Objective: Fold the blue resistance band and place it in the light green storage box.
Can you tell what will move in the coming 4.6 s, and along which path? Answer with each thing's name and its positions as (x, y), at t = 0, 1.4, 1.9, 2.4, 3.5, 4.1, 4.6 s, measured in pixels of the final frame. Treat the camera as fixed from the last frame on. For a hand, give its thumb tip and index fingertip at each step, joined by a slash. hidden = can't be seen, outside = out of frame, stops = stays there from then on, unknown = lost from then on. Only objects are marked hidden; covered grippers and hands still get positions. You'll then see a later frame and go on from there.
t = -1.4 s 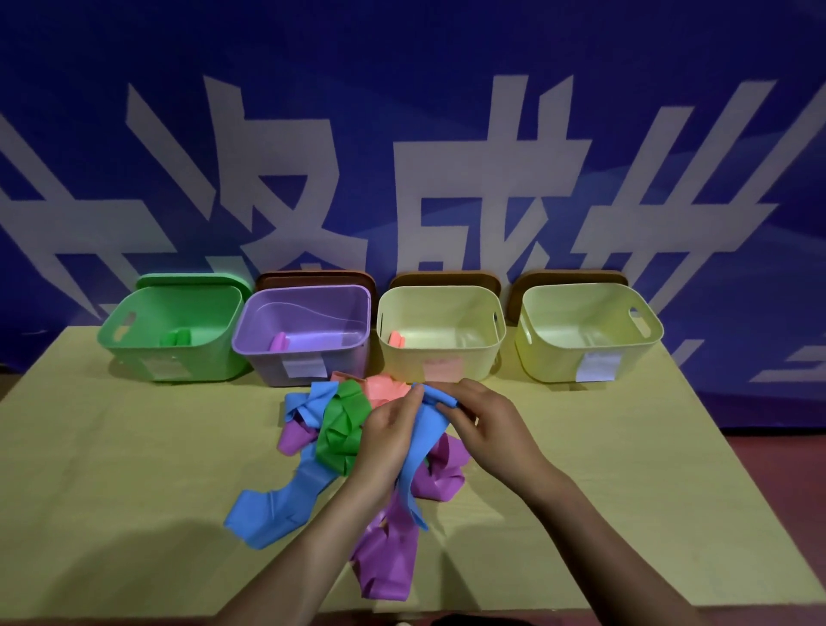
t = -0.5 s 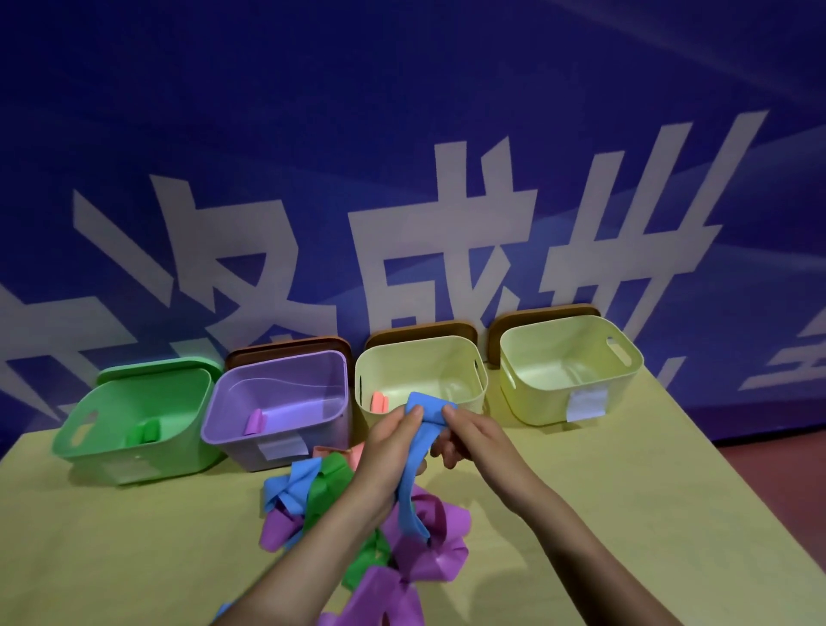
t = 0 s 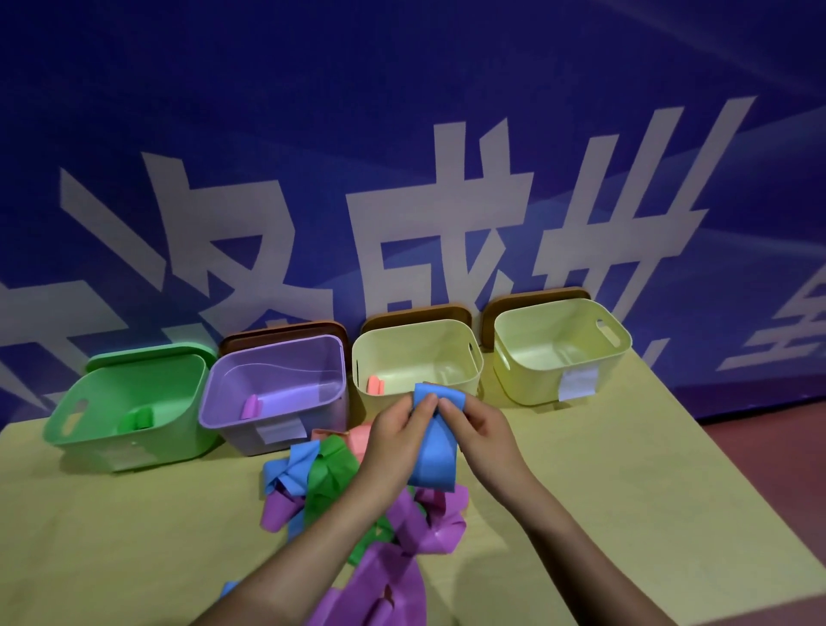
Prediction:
blue resistance band: (436, 439) (435, 433) (447, 445) (441, 437) (430, 433) (441, 427) (420, 431)
left hand: (438, 392)/(447, 402) (429, 403)/(443, 413) (443, 396)/(457, 419) (434, 403)/(451, 415) (427, 404)/(438, 422) (423, 412)/(428, 442) (401, 396)/(418, 416)
right hand: (437, 400)/(420, 397) (446, 411)/(429, 396) (462, 426)/(442, 404) (463, 402)/(430, 402) (439, 408)/(428, 417) (451, 398)/(444, 410) (422, 406)/(402, 397)

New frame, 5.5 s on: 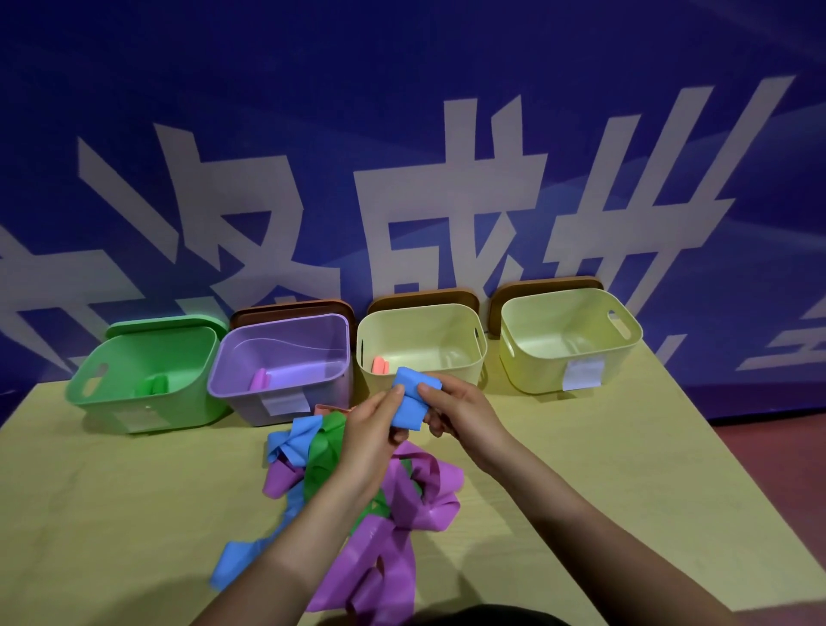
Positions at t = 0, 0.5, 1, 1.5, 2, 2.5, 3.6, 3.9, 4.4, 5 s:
blue resistance band: (412, 398) (411, 403) (418, 405) (387, 416) (353, 409) (467, 371) (567, 316) (532, 341) (505, 358) (509, 355)
left hand: (400, 390)/(413, 399) (393, 393)/(412, 405) (412, 397)/(425, 400) (376, 418)/(389, 421) (335, 413)/(347, 420) (453, 374)/(470, 372) (533, 317)/(535, 308) (510, 316)/(504, 302) (500, 320)/(491, 322) (499, 318)/(498, 325)
right hand: (417, 387)/(406, 382) (420, 404)/(406, 379) (432, 400)/(417, 376) (391, 413)/(408, 435) (363, 402)/(367, 411) (472, 366)/(481, 386) (570, 320)/(569, 328) (536, 344)/(543, 346) (509, 352)/(513, 353) (511, 351)/(519, 355)

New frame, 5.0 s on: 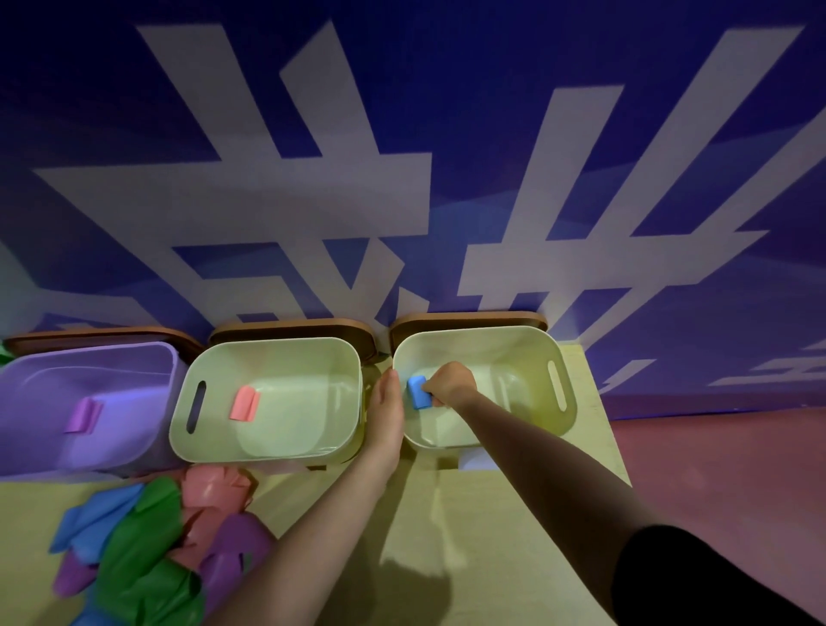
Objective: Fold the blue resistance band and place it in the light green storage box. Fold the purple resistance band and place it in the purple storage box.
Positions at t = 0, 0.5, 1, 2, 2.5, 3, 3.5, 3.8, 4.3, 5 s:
purple resistance band: (234, 552) (234, 552) (234, 552) outside (96, 556) (98, 619) outside outside (130, 598) (139, 580)
left hand: (392, 369)/(399, 367) (381, 424)/(395, 424) (190, 519)/(209, 520) (100, 557)/(115, 560) (35, 561)/(56, 548) (74, 588)/(116, 597) (48, 554)/(59, 558) (122, 609)/(164, 601) (114, 593)/(148, 581) (79, 567)/(88, 573)
right hand: (424, 386)/(434, 392) (424, 374)/(422, 378) (305, 561)/(293, 570) (111, 591)/outside (48, 550)/(14, 584) (85, 574)/(65, 600) outside outside (47, 617)/(52, 610) (112, 602)/(124, 625)

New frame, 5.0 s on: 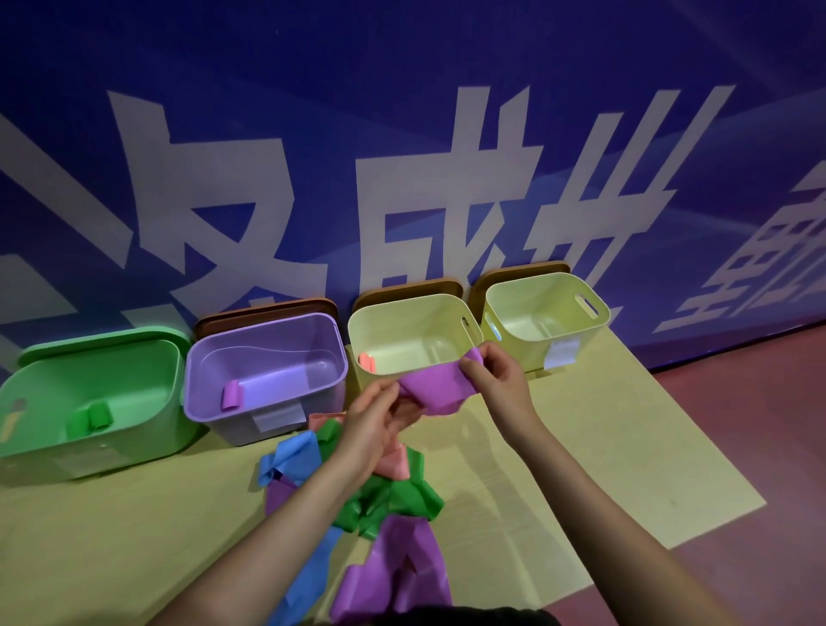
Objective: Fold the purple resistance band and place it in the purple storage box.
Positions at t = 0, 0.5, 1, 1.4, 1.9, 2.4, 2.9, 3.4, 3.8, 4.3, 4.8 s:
purple resistance band: (439, 385) (429, 405) (423, 415) (419, 403) (381, 421) (323, 415) (340, 382) (321, 379) (317, 381) (328, 371) (330, 369)
left hand: (398, 387)/(408, 386) (404, 357)/(410, 340) (417, 366)/(424, 356) (400, 354)/(405, 353) (332, 337)/(370, 326) (236, 330)/(261, 319) (255, 307)/(283, 298) (237, 318)/(268, 310) (237, 328)/(239, 325) (243, 305)/(251, 301) (238, 303)/(255, 294)
right hand: (463, 361)/(471, 373) (439, 397)/(430, 392) (444, 363)/(440, 368) (415, 371)/(402, 376) (370, 410)/(368, 410) (384, 468)/(391, 466) (425, 437)/(418, 421) (420, 427)/(424, 429) (423, 400)/(413, 393) (420, 390)/(403, 394) (409, 404)/(400, 415)

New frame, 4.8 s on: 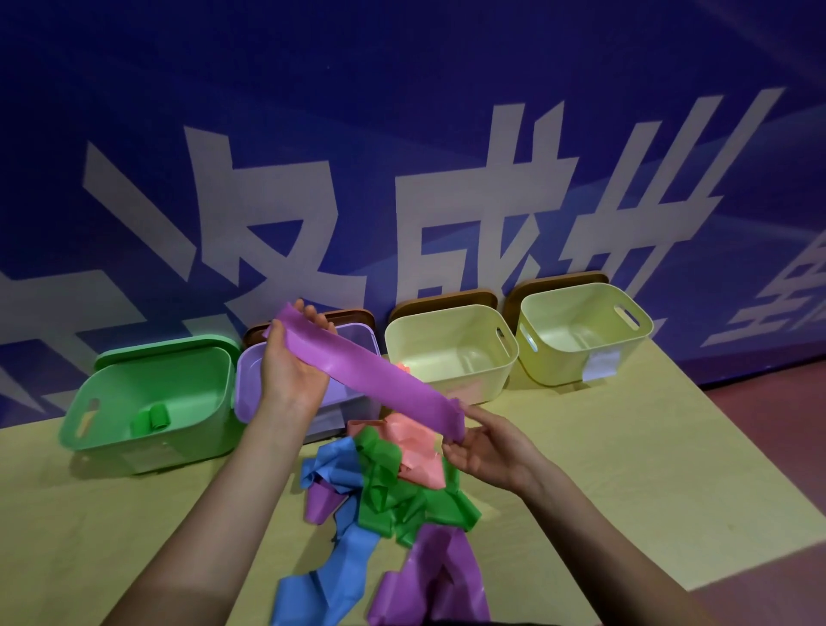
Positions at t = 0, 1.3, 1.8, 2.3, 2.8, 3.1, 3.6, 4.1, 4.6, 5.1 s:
purple resistance band: (372, 374) (396, 376) (386, 403) (404, 438) (417, 391) (426, 431) (436, 427) (427, 451) (430, 469) (421, 497)
left hand: (288, 312)/(304, 303) (368, 318)/(406, 323) (350, 327)/(386, 331) (396, 363)/(430, 378) (404, 367)/(421, 368) (404, 371)/(425, 367) (424, 387)/(436, 379) (419, 383)/(426, 398) (431, 414)/(435, 418) (400, 451)/(417, 438)
right hand: (447, 410)/(437, 421) (413, 378)/(414, 408) (391, 440)/(399, 448) (417, 371)/(416, 375) (434, 359)/(429, 346) (447, 370)/(428, 355) (458, 376)/(444, 355) (433, 394)/(439, 400) (436, 423)/(436, 427) (432, 449)/(419, 439)

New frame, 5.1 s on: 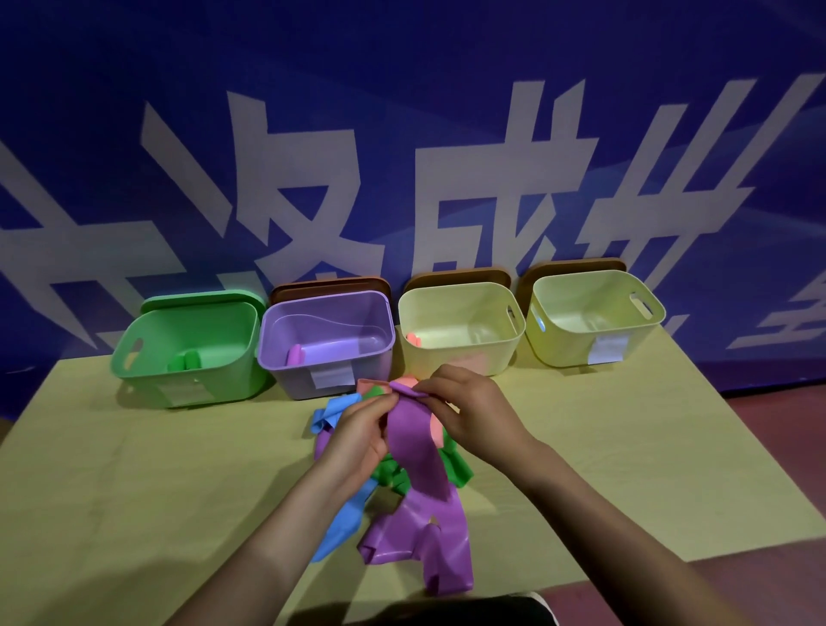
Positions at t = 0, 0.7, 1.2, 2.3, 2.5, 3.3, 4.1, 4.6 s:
purple resistance band: (412, 436) (414, 455) (416, 426) (410, 365) (405, 371) (397, 368) (385, 366) (387, 350)
left hand: (397, 397)/(413, 387) (407, 397)/(422, 397) (414, 387)/(421, 383) (408, 327)/(419, 332) (388, 326)/(410, 333) (392, 341)/(399, 342) (381, 328)/(379, 349) (385, 327)/(385, 342)
right hand: (424, 395)/(414, 386) (434, 407)/(417, 398) (429, 387)/(431, 399) (419, 330)/(415, 324) (415, 335)/(406, 327) (403, 347)/(407, 352) (391, 335)/(397, 351) (395, 323)/(394, 333)

